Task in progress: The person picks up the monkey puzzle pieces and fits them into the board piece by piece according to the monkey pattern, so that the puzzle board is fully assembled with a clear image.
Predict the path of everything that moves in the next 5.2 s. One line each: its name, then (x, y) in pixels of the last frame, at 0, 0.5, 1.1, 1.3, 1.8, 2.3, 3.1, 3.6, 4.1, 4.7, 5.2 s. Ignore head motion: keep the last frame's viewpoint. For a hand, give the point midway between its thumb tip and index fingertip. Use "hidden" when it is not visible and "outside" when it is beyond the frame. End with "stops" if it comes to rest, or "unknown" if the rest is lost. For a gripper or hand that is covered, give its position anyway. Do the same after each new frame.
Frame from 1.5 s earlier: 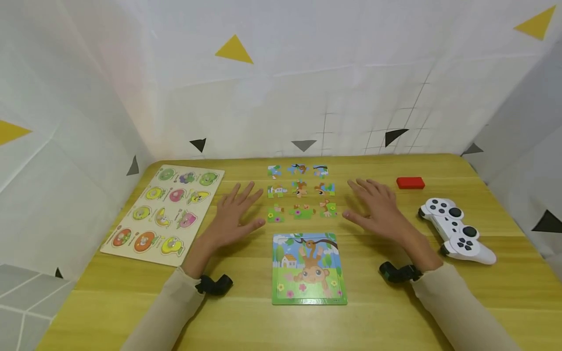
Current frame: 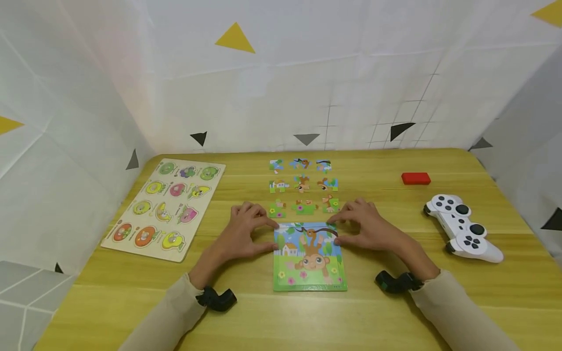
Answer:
left hand: (284, 238) (286, 240) (286, 239) (286, 241) (285, 251) stops
right hand: (337, 234) (337, 233) (336, 234) (337, 234) (336, 234) (339, 225) (310, 173) (292, 164) (284, 163) stops

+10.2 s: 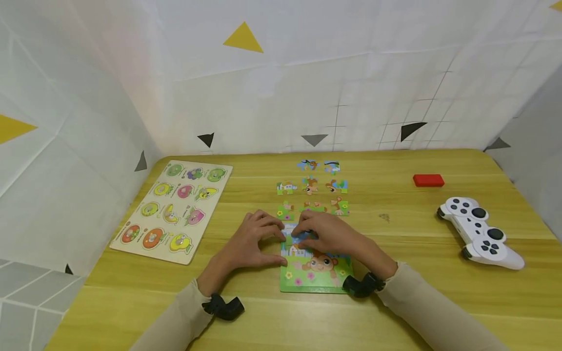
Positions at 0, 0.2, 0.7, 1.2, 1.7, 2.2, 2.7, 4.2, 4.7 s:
right hand: (301, 243) (301, 243) (301, 243) (300, 241) (302, 233) (315, 214) (324, 192) (318, 163) (314, 164)

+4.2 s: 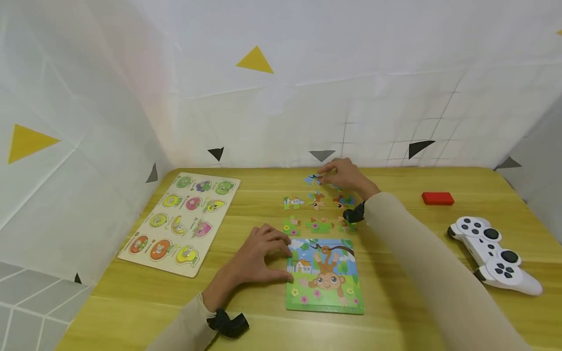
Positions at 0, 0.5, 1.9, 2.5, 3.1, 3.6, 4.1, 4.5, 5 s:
branch and monkey tail puzzle piece: (314, 179) (315, 179) (314, 177) (316, 173) (322, 178) (324, 193) (323, 222) (317, 248) (319, 251)
right hand: (325, 177) (321, 178) (321, 178) (323, 176) (330, 180) (334, 194) (332, 224) (328, 249) (325, 253)

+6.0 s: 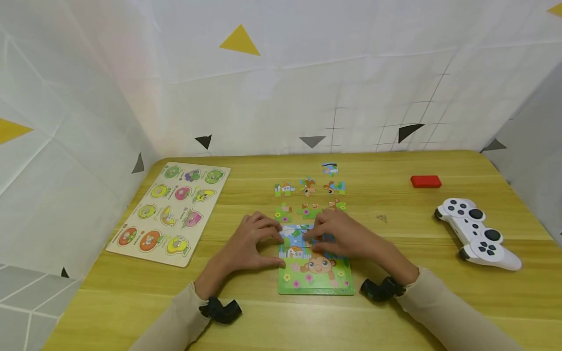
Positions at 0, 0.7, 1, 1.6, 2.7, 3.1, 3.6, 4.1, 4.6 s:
right hand: (314, 245) (313, 243) (313, 243) (314, 245) (313, 237) (330, 205) (342, 183) (342, 171) (337, 168)

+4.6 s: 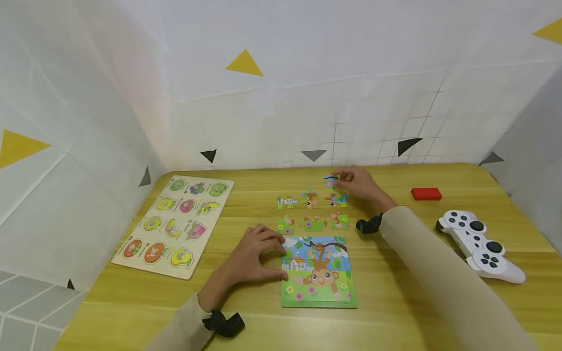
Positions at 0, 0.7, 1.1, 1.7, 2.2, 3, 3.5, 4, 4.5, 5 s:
branch tip corner puzzle piece: (331, 180) (332, 181) (336, 176) (343, 175) (346, 185) (337, 230) (339, 247) stops
right hand: (338, 179) (336, 180) (340, 175) (350, 172) (354, 183) (343, 228) (338, 245) (337, 244) (331, 253) (331, 253)

